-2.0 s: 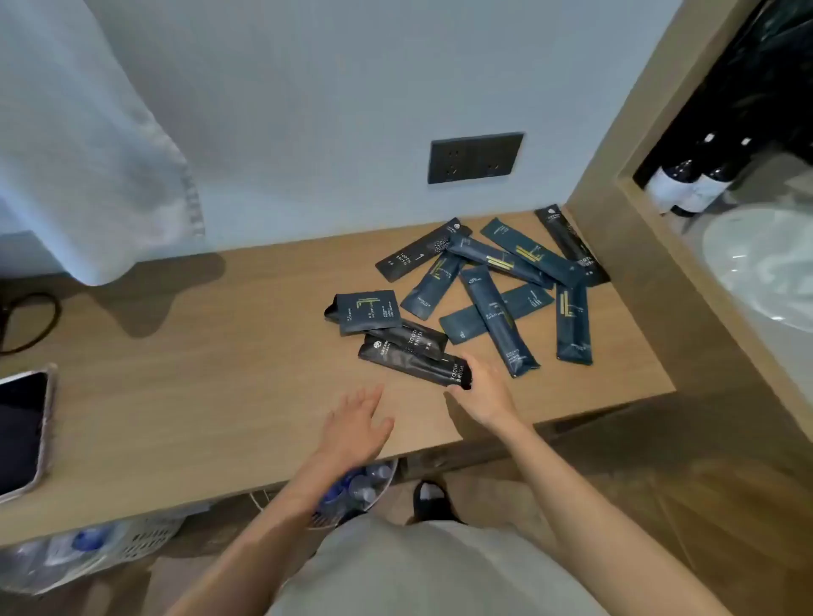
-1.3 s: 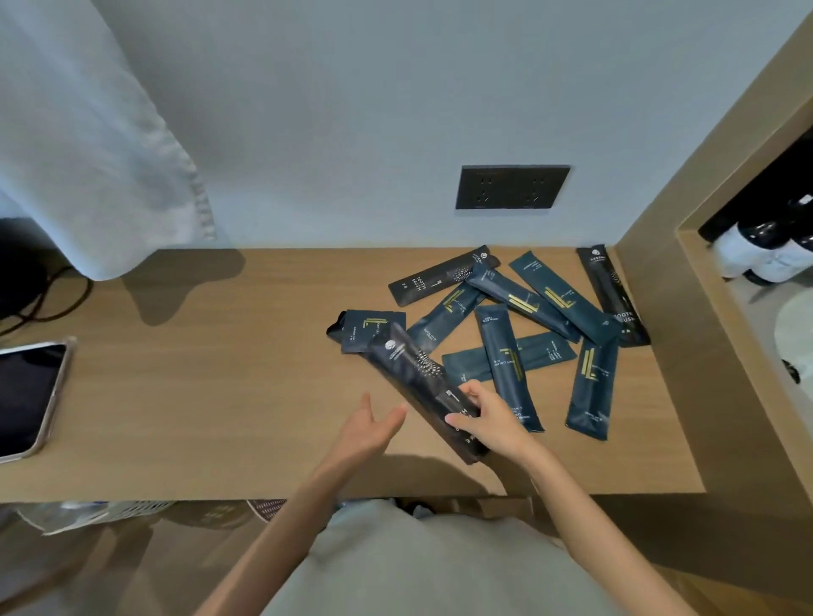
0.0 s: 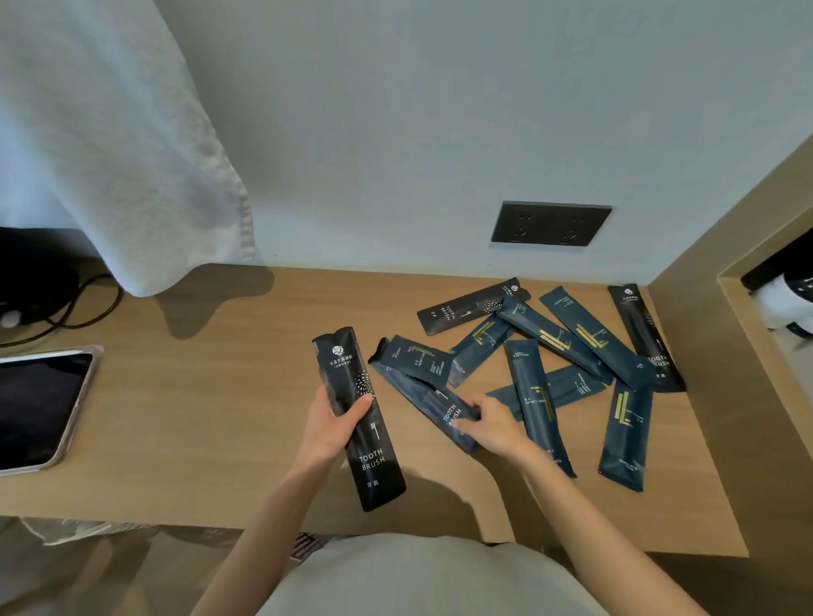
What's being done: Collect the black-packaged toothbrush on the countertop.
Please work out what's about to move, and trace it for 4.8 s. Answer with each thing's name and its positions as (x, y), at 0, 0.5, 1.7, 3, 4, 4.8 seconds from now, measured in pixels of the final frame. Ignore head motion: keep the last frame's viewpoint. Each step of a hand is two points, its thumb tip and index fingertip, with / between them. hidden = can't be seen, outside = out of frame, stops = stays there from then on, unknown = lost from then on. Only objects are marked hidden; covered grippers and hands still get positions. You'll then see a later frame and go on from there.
black toothbrush packet: (360, 419) (384, 409) (407, 407) (368, 356) (363, 328) (377, 329)
black toothbrush packet: (426, 398) (504, 390) (502, 354) (405, 343) (396, 318) (421, 319)
black toothbrush packet: (470, 306) (470, 306) (470, 306) (470, 306) (477, 312) (548, 284)
small square blue packet: (418, 362) (431, 324) stops
left hand: (372, 394)/(352, 376) (400, 387)/(385, 360) (405, 390)/(402, 376) (402, 342)/(388, 316) (391, 317)/(378, 297) (416, 315)/(402, 286)
right hand: (453, 422)/(459, 420) (548, 398)/(553, 389) (563, 380)/(570, 376) (500, 335)/(492, 316) (483, 319)/(471, 302) (536, 273)/(534, 264)

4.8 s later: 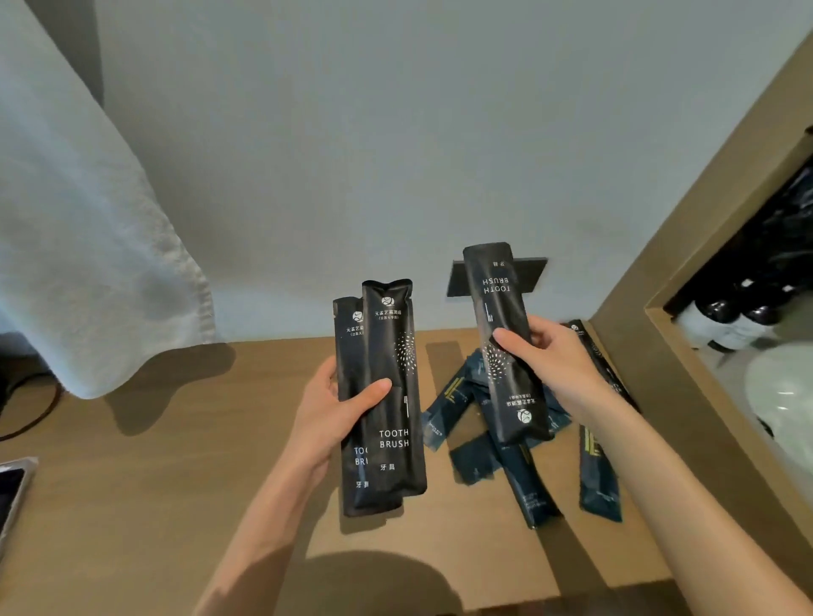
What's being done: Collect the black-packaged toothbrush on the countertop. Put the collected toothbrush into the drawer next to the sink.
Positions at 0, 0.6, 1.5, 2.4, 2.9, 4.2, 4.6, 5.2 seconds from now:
black toothbrush packet: (352, 404) (598, 549) outside outside outside outside outside outside
black toothbrush packet: (394, 387) (657, 575) outside outside outside outside outside outside
black toothbrush packet: (507, 343) outside hidden outside outside outside outside outside
left hand: (390, 386)/(372, 357) (661, 568)/(637, 505) outside outside outside outside outside outside
right hand: (495, 333)/(491, 323) (800, 600)/(801, 577) unknown

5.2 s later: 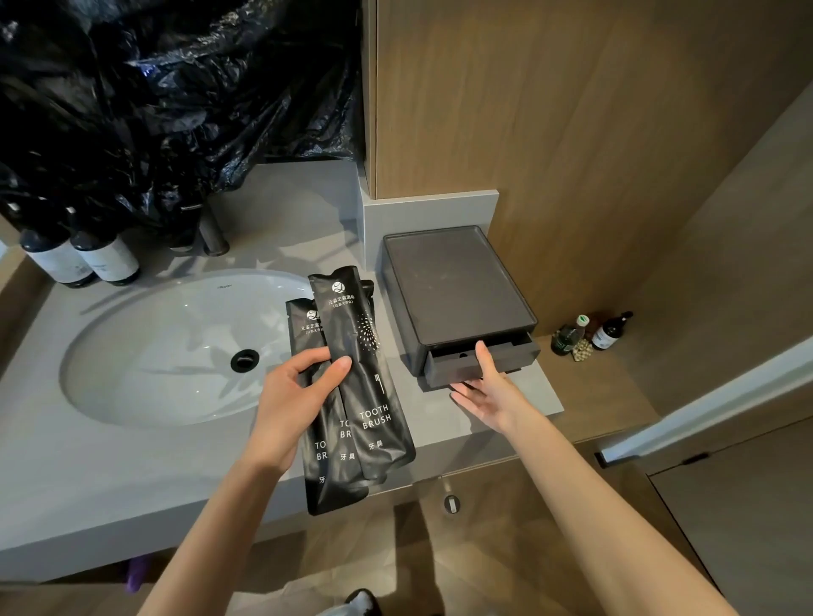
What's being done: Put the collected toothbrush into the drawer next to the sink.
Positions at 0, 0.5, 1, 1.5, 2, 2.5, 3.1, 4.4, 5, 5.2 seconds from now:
black toothbrush packet: (314, 409) (356, 435) (376, 455) (388, 465) (443, 479) (398, 466) (356, 467) (452, 519) (443, 531) (439, 524)
black toothbrush packet: (340, 413) (381, 439) (402, 466) (415, 473) (472, 489) (439, 440) (397, 443) (428, 428) (424, 433) (422, 423)
black toothbrush packet: (362, 372) (402, 396) (420, 414) (431, 421) (498, 441) (559, 429) (483, 409) (471, 419) stops
dark gray box drawer: (480, 361) (490, 385) (505, 412) stops
left hand: (347, 359)/(336, 348) (392, 382)/(378, 373) (412, 403)/(399, 394) (423, 409)/(411, 401) (499, 428)/(469, 406) (445, 423)/(434, 390) (398, 430)/(392, 399) (429, 401)/(443, 379) (420, 403)/(432, 386) (419, 397)/(431, 380)
right hand: (472, 346)/(469, 363) (487, 399)/(493, 411) (514, 456)/(510, 462) (541, 482)/(535, 508) (523, 456)/(515, 447) (579, 428)/(571, 430) (505, 398)/(498, 393) (489, 409)/(481, 401) (482, 411)/(474, 408) (494, 482)/(509, 506)

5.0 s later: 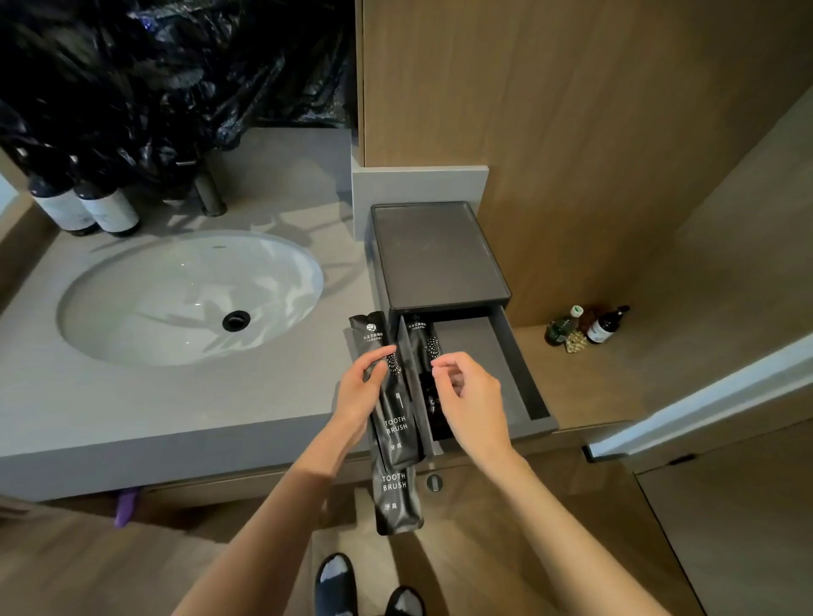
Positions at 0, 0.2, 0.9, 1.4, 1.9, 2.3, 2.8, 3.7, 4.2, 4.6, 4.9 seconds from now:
black toothbrush packet: (395, 483) (393, 477) (375, 489) (354, 371) (467, 406) (469, 364) (457, 373) stops
black toothbrush packet: (387, 391) (387, 383) (379, 382) (277, 350) (348, 361) (370, 356) (362, 373) (380, 378) (406, 367) (459, 360) (525, 379)
left hand: (387, 363)/(399, 347) (388, 358)/(399, 343) (376, 358)/(390, 345) (291, 319)/(307, 307) (368, 323)/(387, 314) (382, 316)/(401, 302) (367, 333)/(385, 318) (384, 339)/(405, 323) (394, 342)/(414, 314) (456, 340)/(460, 298) (458, 340)/(464, 307)
right hand: (437, 369)/(431, 367) (438, 432)/(451, 456) (383, 495)/(393, 487) (387, 427)/(388, 429) (509, 440)/(498, 435) (484, 376)/(481, 373) (470, 410)/(461, 332) (461, 418)/(433, 348) (449, 379)/(441, 352) (470, 358)/(466, 368) (533, 365)/(536, 380)

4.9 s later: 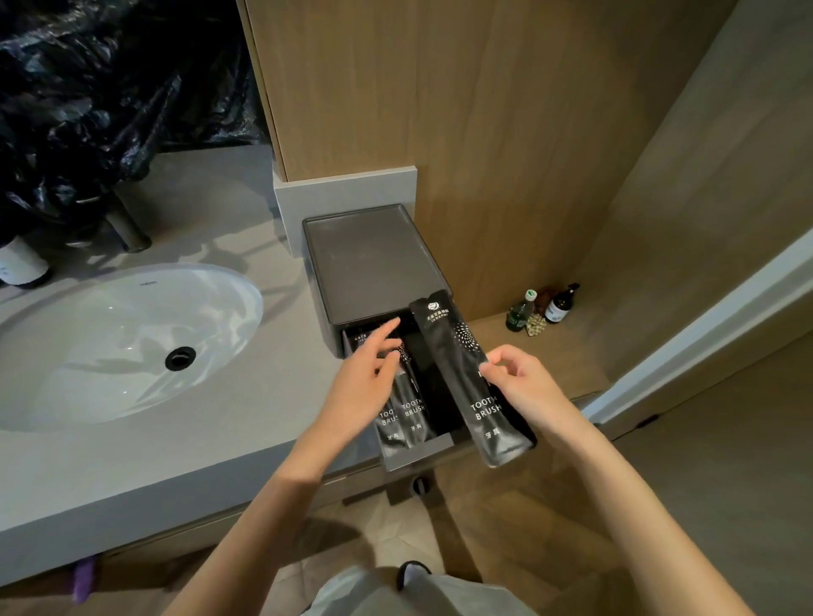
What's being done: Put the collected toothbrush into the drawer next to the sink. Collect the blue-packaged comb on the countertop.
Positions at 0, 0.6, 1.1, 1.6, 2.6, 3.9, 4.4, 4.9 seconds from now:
black toothbrush packet: (471, 378) (437, 373) (420, 371) (417, 374) (417, 374) hidden hidden hidden
left hand: (399, 349)/(402, 314) (405, 394)/(403, 349) (398, 402)/(389, 355) (393, 396)/(378, 353) (384, 402)/(362, 355) outside outside outside
right hand: (477, 363)/(482, 377) (455, 355)/(445, 351) (447, 379)/(431, 339) (404, 394)/(404, 351) (407, 414)/(397, 360) outside outside outside

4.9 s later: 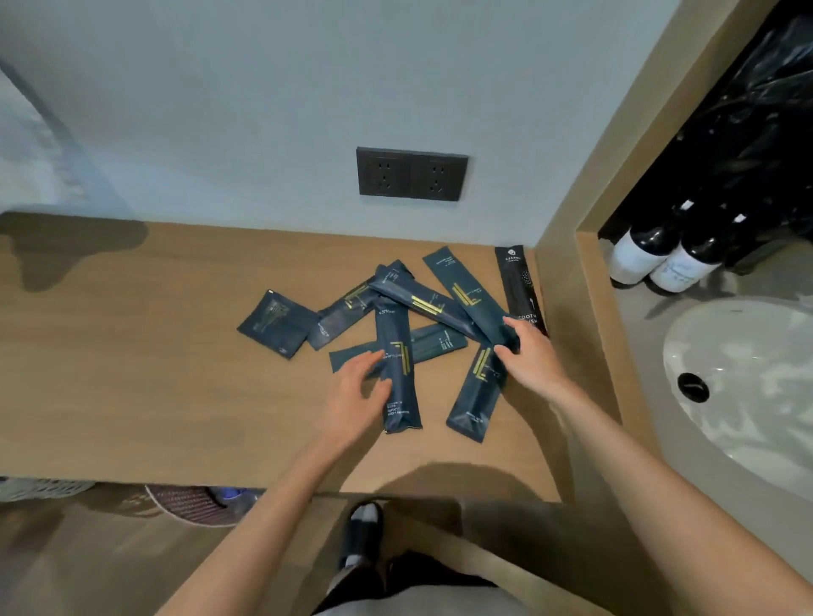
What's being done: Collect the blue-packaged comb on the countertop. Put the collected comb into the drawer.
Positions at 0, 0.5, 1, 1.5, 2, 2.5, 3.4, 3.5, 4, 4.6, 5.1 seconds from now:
black toothbrush packet: (521, 290) (521, 290) (510, 296) (508, 296) (519, 287) (513, 273) (779, 413) outside outside outside outside
long blue packet: (398, 365) (398, 365) (379, 336) (339, 303) (366, 293) (363, 277) (635, 364) (751, 466) outside outside outside
long blue packet: (349, 309) (349, 309) (349, 309) (349, 309) hidden hidden (686, 409) outside outside outside outside
left hand: (388, 378)/(380, 347) (413, 382)/(396, 332) (364, 366)/(368, 316) (338, 332)/(324, 311) (367, 315)/(346, 290) (361, 299)/(348, 294) (671, 409)/(644, 381) (805, 526)/(762, 478) outside outside outside
right hand: (495, 346)/(504, 318) (472, 340)/(492, 319) (468, 322)/(506, 307) (469, 324)/(514, 314) (506, 302)/(517, 299) (500, 283)/(503, 273) (802, 466)/(812, 437) outside outside outside outside

